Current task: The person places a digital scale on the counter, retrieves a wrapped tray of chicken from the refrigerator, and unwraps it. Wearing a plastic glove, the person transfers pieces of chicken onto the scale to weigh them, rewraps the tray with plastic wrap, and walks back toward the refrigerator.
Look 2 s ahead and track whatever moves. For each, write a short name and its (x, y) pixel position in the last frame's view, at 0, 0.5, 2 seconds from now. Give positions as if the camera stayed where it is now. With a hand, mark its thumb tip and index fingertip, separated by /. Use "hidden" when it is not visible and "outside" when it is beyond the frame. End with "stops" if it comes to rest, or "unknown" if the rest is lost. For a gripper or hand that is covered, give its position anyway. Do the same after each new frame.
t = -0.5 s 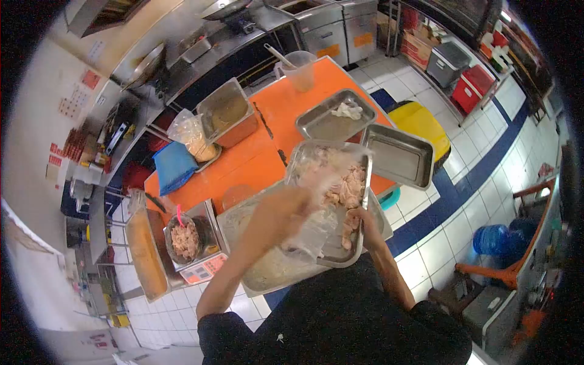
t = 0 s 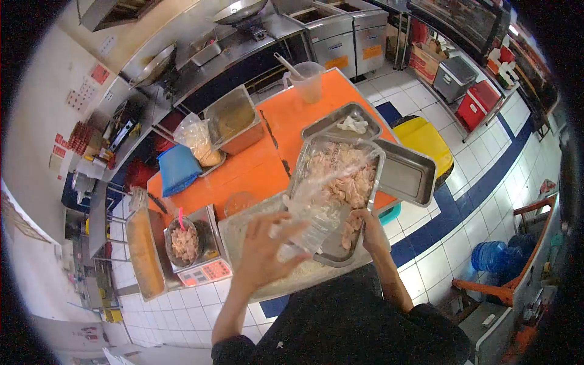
metal tray of raw chicken: (335, 197) (354, 177) outside
clear plastic wrap sheet: (324, 193) (354, 157) outside
left hand: (296, 239)/(295, 221) (252, 253)/(251, 244) (337, 355)/(349, 352)
right hand: (359, 207)/(356, 206) (369, 195)/(367, 197) outside

